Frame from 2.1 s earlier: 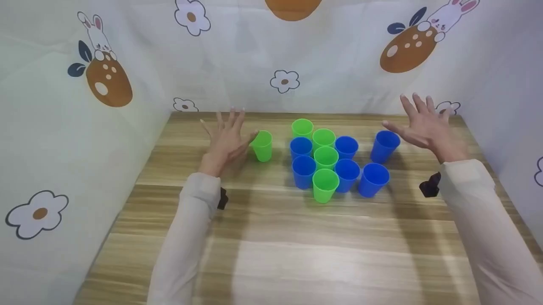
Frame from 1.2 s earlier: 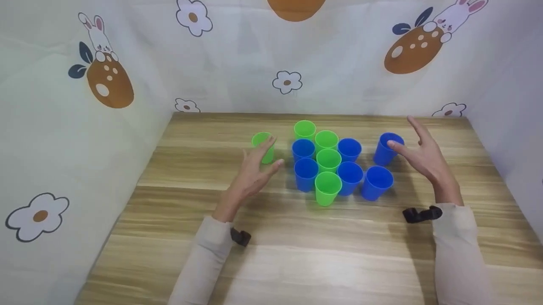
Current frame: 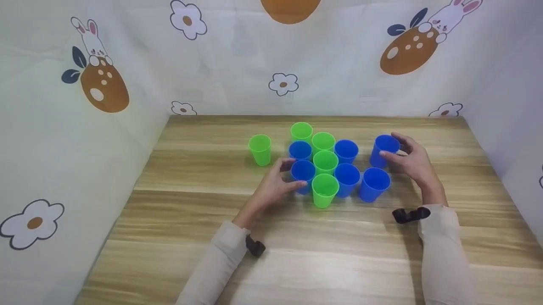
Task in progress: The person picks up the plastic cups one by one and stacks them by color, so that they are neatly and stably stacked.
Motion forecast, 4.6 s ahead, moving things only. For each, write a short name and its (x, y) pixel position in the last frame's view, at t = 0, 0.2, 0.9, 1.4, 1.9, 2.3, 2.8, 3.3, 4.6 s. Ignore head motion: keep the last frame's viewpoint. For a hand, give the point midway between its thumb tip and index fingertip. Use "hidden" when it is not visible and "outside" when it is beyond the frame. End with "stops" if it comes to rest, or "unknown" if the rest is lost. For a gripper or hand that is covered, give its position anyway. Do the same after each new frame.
blue plastic cup: (303, 176) (302, 176) (301, 153) (333, 133) (368, 124) (381, 124) (390, 130) (386, 145) (386, 145)
left hand: (298, 174) (298, 174) (299, 148) (330, 127) (365, 116) (377, 117) (387, 124) (379, 128) (300, 136)

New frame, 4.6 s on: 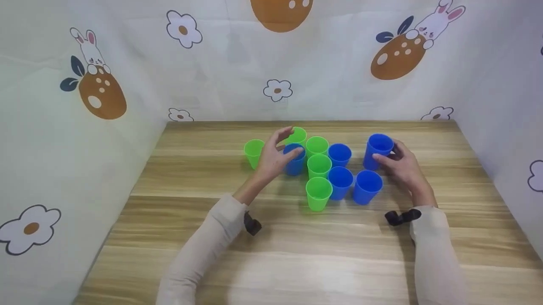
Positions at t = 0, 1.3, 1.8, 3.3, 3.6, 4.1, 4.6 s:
blue plastic cup: (294, 159) (293, 156) (298, 146) (380, 120) (382, 124) (381, 144) (381, 144)
left hand: (294, 140) (290, 153) (295, 142) (376, 115) (379, 119) (377, 131) (372, 139)

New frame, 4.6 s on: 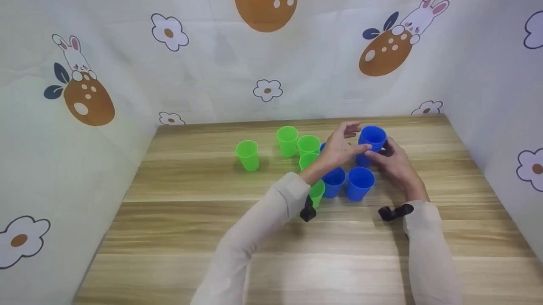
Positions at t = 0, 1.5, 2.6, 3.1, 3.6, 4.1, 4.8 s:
blue plastic cup: (360, 184) (360, 184) (370, 142) (378, 114) (376, 116) (374, 135) (374, 135)
left hand: (362, 136) (360, 179) (371, 135) (379, 104) (377, 108) (373, 116) (356, 131)

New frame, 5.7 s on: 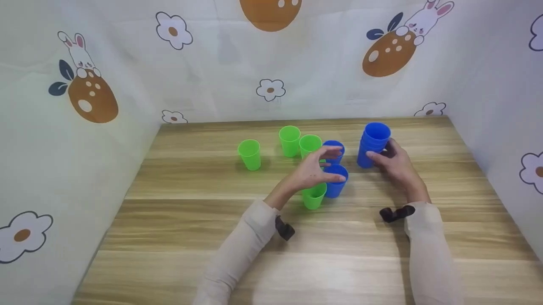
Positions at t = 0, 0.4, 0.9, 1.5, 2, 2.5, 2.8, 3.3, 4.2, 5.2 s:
blue plastic cup: (336, 181) (336, 181) (335, 180) (338, 177) (349, 158) (358, 138) (365, 125) (381, 111) (377, 133) (377, 133)
left hand: (340, 165) (338, 170) (339, 172) (341, 170) (352, 150) (363, 129) (370, 114) (387, 101) (375, 118) (337, 143)

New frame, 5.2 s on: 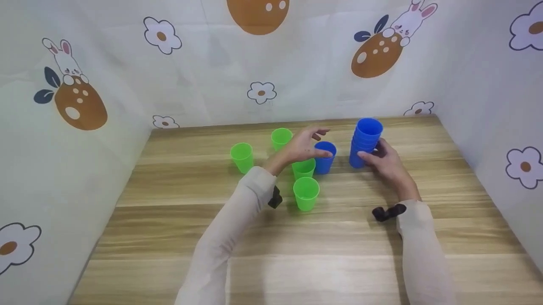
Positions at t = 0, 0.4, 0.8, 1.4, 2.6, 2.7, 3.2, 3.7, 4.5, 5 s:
blue plastic cup: (325, 158) (325, 158) (325, 157) (330, 141) (368, 107) (371, 108) (370, 126) stops
left hand: (328, 144) (328, 150) (325, 150) (331, 134) (371, 93) (374, 95) (371, 114) (353, 117) (287, 139) (253, 141)

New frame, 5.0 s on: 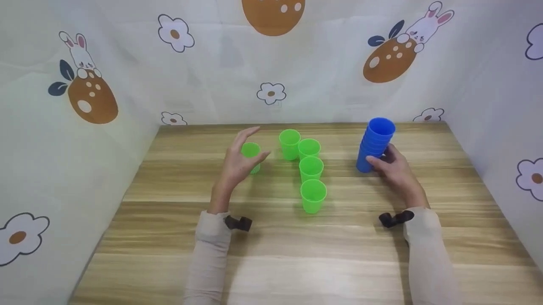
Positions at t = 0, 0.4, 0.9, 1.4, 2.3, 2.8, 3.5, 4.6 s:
green plastic cup: (313, 196) (313, 196) (313, 196) (313, 196) (313, 196) (313, 196) (313, 197) (279, 153)
left hand: (262, 142) (250, 144) (244, 149) (246, 153) stops
right hand: (371, 149) (371, 150) (371, 150) (375, 149) (347, 155) (319, 182) (309, 192) (272, 148)

